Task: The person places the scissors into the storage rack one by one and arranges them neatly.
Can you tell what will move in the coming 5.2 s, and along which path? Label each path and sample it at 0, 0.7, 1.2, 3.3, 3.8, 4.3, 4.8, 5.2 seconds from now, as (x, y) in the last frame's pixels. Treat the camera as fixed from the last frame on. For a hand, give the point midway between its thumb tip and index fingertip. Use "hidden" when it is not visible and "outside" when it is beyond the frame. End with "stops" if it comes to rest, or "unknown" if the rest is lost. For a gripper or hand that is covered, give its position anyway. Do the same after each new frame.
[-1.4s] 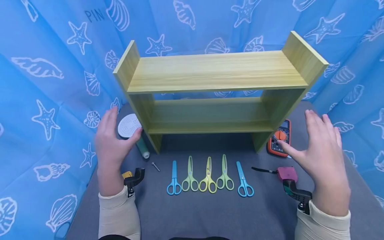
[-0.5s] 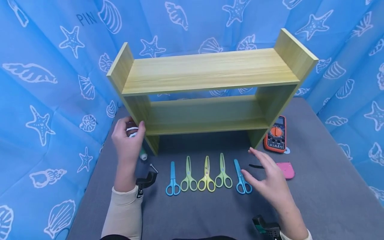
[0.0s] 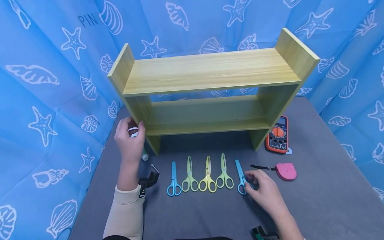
blue scissors: (242, 179) (246, 175) (264, 164) hidden (143, 49) (136, 75) stops
right hand: (249, 179) (257, 183) (276, 173) unknown

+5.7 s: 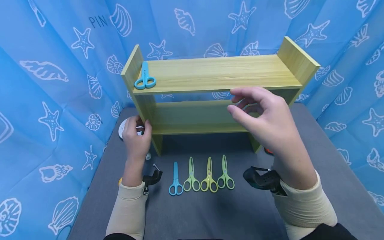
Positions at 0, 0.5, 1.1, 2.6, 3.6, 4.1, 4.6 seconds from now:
light green scissors: (225, 174) (225, 174) (225, 174) (252, 169) (281, 110) (241, 74) (205, 41)
right hand: (233, 101) (245, 142) (239, 169) (264, 177) (300, 119) unknown

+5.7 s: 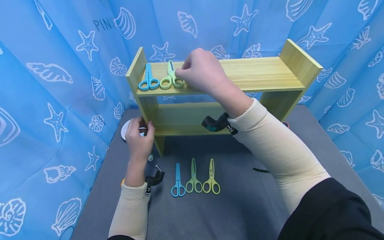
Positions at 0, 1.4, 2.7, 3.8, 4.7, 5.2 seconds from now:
yellow scissors: (212, 178) (212, 178) (213, 179) (229, 180) (279, 148) (278, 108)
right hand: (190, 78) (269, 109) (219, 185) (240, 187) (292, 159) (292, 118)

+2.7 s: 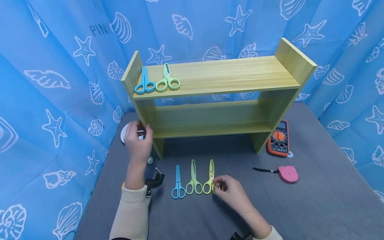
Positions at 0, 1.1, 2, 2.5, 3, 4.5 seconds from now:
yellow scissors: (212, 179) (228, 179) (275, 146) (272, 107) (230, 74) (191, 76)
right hand: (218, 185) (239, 186) (288, 157) (286, 116) (245, 81) (233, 84)

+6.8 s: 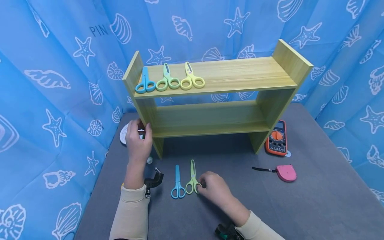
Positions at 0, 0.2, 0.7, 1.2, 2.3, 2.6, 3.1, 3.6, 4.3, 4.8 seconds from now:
light green scissors: (193, 179) (194, 179) (204, 180) (224, 180) (279, 148) (283, 131) (261, 76) (219, 72) (216, 75) (216, 75)
right hand: (203, 185) (204, 186) (217, 186) (237, 186) (296, 157) (301, 140) (276, 84) (234, 75) (249, 72) (262, 94)

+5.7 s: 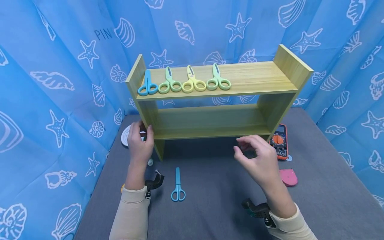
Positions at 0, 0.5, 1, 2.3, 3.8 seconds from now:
blue scissors: (178, 186) (178, 186) (178, 186) (182, 188) (263, 151)
right hand: (240, 145) (214, 167) (193, 179) (192, 191) (274, 161)

